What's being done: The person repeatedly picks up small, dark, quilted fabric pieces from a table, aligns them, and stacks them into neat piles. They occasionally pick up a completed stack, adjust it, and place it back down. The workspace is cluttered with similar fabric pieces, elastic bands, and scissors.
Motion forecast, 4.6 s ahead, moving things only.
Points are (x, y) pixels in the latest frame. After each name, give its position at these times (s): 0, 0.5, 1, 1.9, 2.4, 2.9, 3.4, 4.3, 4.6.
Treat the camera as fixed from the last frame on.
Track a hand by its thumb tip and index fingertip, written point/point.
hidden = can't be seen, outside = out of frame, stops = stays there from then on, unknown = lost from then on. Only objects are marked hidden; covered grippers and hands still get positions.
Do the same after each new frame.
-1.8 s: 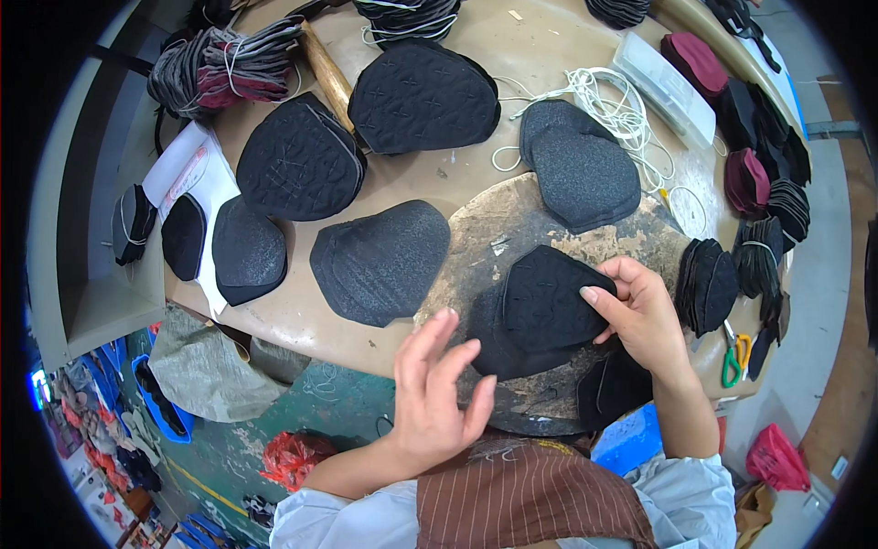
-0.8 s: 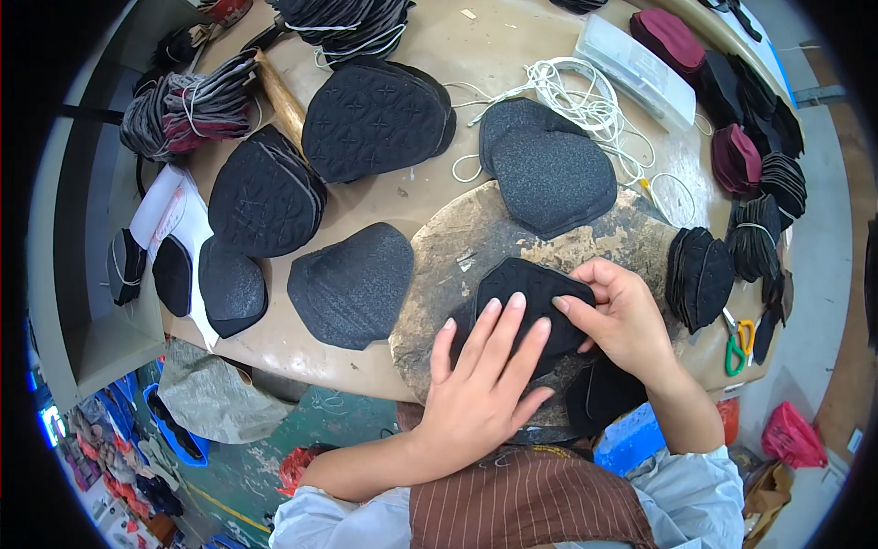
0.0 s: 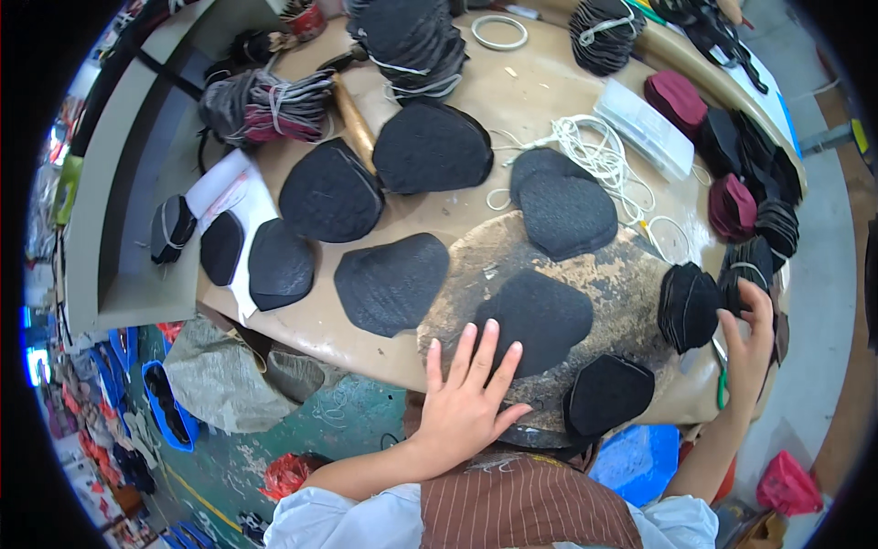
black quilted fabric piece: (698, 306) (697, 307) (702, 312) (685, 316) (685, 328) (700, 325) (622, 342) (548, 325) (544, 323)
left hand: (523, 411)/(518, 347) (520, 398)/(521, 356) (517, 396)/(522, 359) (505, 404)/(513, 388) (502, 405)/(507, 392) (505, 405)/(514, 395) (499, 399)/(508, 371) (508, 406)/(500, 368) (503, 404)/(495, 361)
right hand: (718, 320)/(729, 296) (707, 315)/(724, 289) (711, 316)/(724, 293) (703, 309)/(711, 310) (702, 319)/(708, 324) (715, 335)/(727, 305) (642, 330)/(645, 317) (556, 310)/(562, 296) (553, 308)/(567, 294)

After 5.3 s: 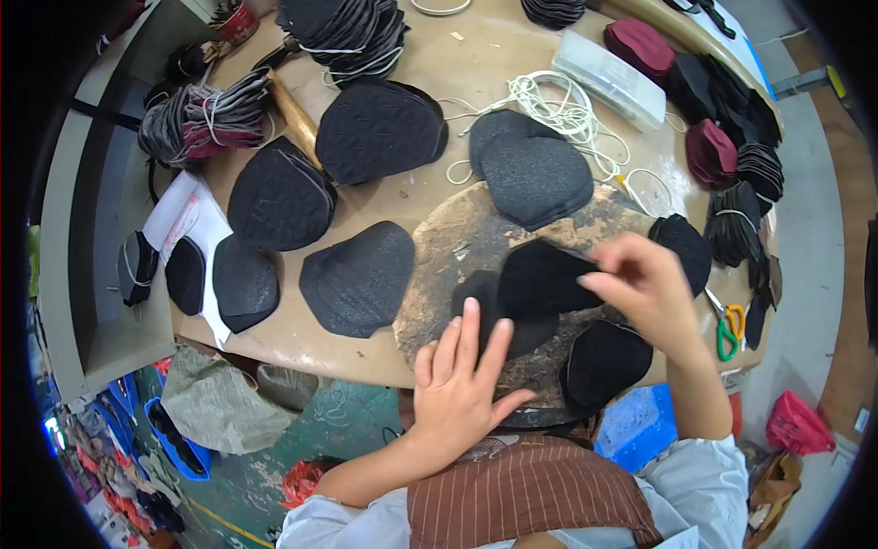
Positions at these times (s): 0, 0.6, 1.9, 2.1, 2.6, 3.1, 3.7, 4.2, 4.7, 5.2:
black quilted fabric piece: (546, 279) (610, 366) (610, 366) (610, 366) (610, 366) (610, 366) (610, 366) hidden hidden hidden
black quilted fabric piece: (685, 248) (684, 254) (511, 311) (506, 309) (509, 314) (506, 311) (518, 359) (529, 382) (614, 369) (614, 350)
grey backing piece: (502, 314) (502, 314) hidden hidden hidden hidden (516, 370) (526, 383) hidden hidden
small stack of grey backing pieces: (357, 279) (357, 279) (357, 279) (357, 279) (357, 279) (357, 279) (357, 279) (357, 279) (357, 279) (470, 280)
left hand: (524, 391)/(508, 325) (504, 400)/(488, 344) (503, 416)/(484, 364) (522, 411)/(500, 345) (519, 404)/(491, 340) (530, 396)/(511, 326) (494, 381)/(451, 302) (502, 395)/(501, 381) (426, 336)/(409, 312) (483, 327)/(487, 313)
right hand: (594, 282)/(615, 276) (692, 259)/(699, 226) (531, 298)/(539, 285) (529, 299)/(536, 286) (532, 301)/(539, 289) (538, 291)/(553, 278) (567, 360)/(576, 343) (519, 385)/(525, 364) (615, 368)/(616, 349) (690, 259)/(701, 225)

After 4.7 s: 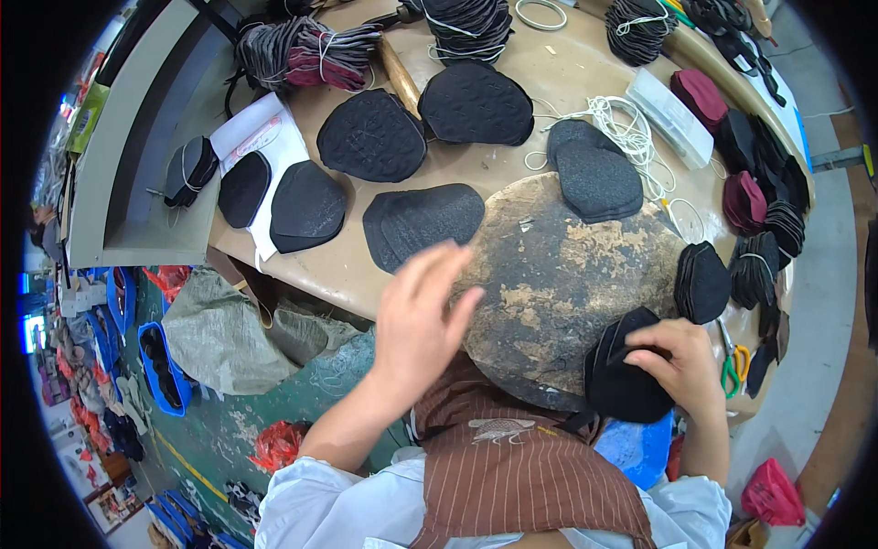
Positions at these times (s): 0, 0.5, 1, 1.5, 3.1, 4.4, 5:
black quilted fabric piece: (708, 283) (701, 282) (716, 291) (557, 293) (587, 355) (625, 370) (625, 370)
black quilted fabric piece: hidden hidden hidden (703, 277) (703, 277) (658, 296) (546, 286)
small stack of grey backing pieces: (421, 224) (523, 255) (530, 283) stops
left hand: (477, 293)/(469, 265) (526, 299)/(534, 285) (530, 386)/(526, 337) (527, 384)/(513, 345) (519, 369)/(514, 286) (519, 392)/(513, 336) (518, 385)/(508, 344)
right hand: (636, 359)/(640, 342) (709, 288)/(723, 260) (730, 297)/(741, 288) (573, 285)/(579, 279) (636, 357)/(653, 342) (681, 292)/(680, 286) (566, 273)/(572, 270)

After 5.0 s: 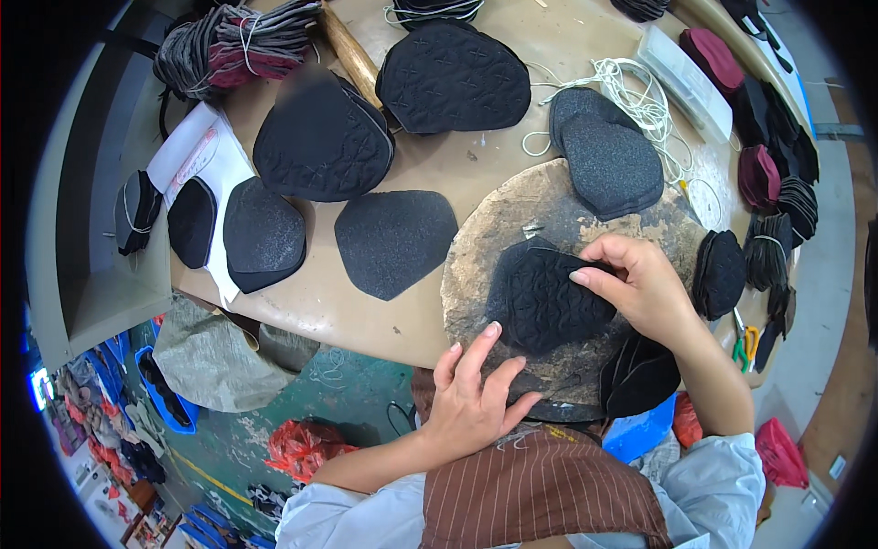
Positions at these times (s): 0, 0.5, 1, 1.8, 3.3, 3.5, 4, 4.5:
left hand: (529, 396)/(517, 360) (527, 393)/(521, 351) (534, 400)/(520, 343) (542, 386)/(518, 313) (670, 372)/(716, 347) (666, 387)/(710, 361) (679, 384)/(711, 368) (694, 387)/(739, 366)
right hand: (580, 278)/(586, 272) (580, 283)/(586, 276) (578, 284)/(583, 275) (619, 286)/(638, 286) (534, 318)/(533, 314) (569, 252)/(569, 246) (658, 144)/(661, 139) (614, 365)/(618, 357)

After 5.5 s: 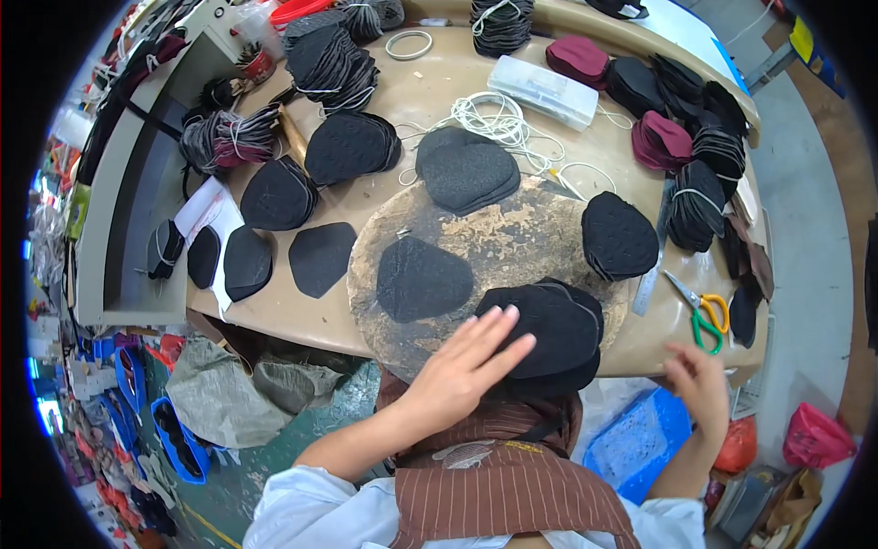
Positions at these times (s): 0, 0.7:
left hand: (481, 359)/(520, 336) (464, 359)/(457, 308)
right hand: (669, 369)/(670, 351) (643, 245)/(659, 216)

